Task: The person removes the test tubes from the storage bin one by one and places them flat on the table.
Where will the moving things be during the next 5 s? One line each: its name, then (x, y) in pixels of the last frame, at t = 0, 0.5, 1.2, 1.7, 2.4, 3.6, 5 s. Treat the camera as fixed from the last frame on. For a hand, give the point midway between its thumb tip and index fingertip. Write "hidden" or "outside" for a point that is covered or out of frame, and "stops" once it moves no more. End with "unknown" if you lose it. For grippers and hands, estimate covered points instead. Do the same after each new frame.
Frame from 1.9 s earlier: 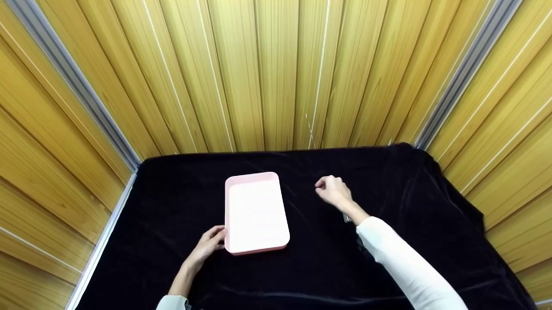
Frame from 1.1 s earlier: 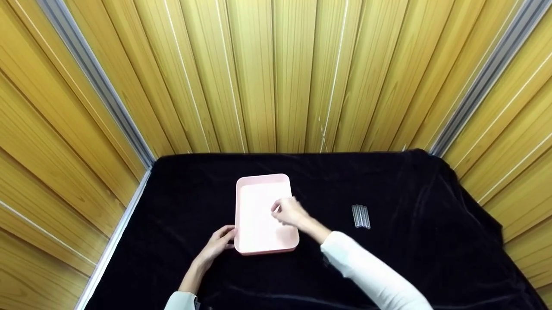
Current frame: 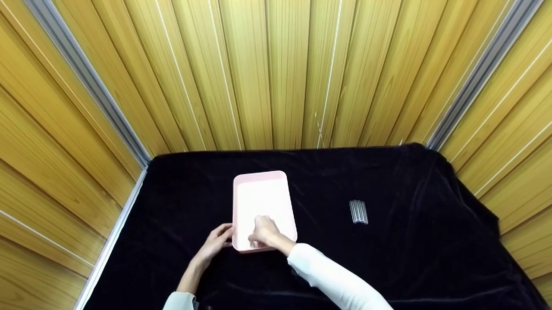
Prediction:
clear glass test tube: (256, 239) (262, 239) (276, 222) (296, 206) (340, 196) (369, 213) (367, 213)
right hand: (258, 239) (267, 241) (279, 225) (301, 207) (345, 198) (376, 217) (361, 197)

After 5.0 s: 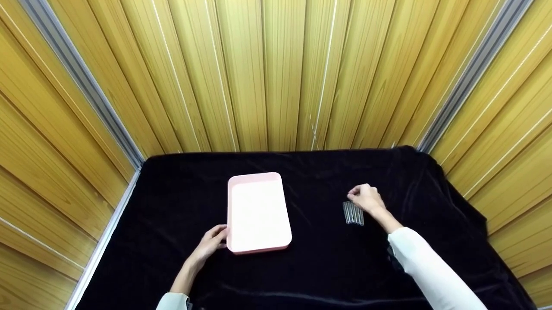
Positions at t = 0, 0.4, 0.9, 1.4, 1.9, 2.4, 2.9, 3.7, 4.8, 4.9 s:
clear glass test tube: hidden hidden hidden hidden hidden (242, 240) (246, 239) (272, 225) (331, 188) (338, 188)
right hand: (354, 198) (325, 195) (291, 200) (263, 226) (248, 238) (250, 240) (252, 239) (274, 224) (337, 190) (343, 189)

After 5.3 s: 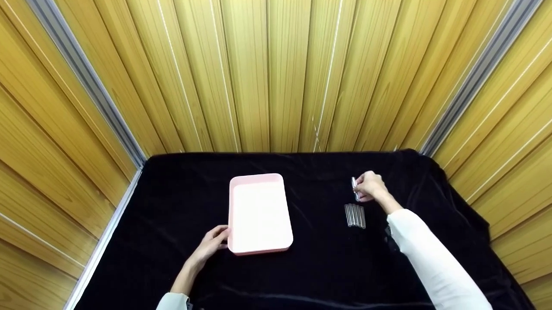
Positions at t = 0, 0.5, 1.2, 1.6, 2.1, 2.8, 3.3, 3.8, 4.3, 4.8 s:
clear glass test tube: (355, 189) (368, 206) (367, 216) stops
right hand: (361, 191) (374, 209) (372, 218) (371, 218) (371, 210) (333, 195) (293, 197) (262, 221) (247, 242) (243, 240)

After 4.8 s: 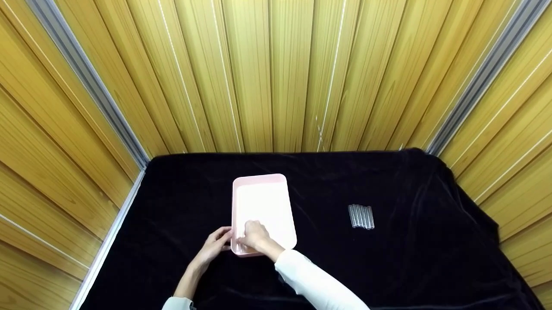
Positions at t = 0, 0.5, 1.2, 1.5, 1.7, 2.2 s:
clear glass test tube: (242, 244) (245, 242) (258, 240) (269, 228) (276, 221) (292, 207)
right hand: (246, 242) (249, 242) (263, 240) (272, 228) (279, 220) (296, 205)

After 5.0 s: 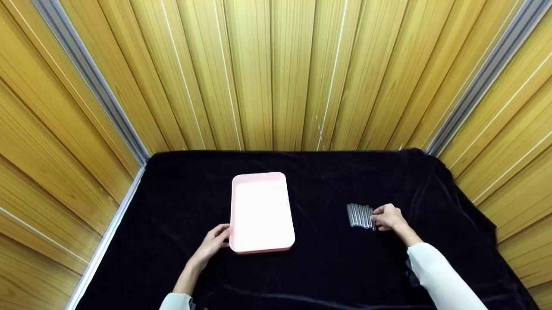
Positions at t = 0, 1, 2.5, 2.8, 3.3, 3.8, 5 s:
clear glass test tube: hidden hidden hidden hidden (240, 240) (244, 240) (288, 200)
right hand: (378, 219) (349, 210) (250, 241) (245, 239) (245, 236) (248, 240) (291, 202)

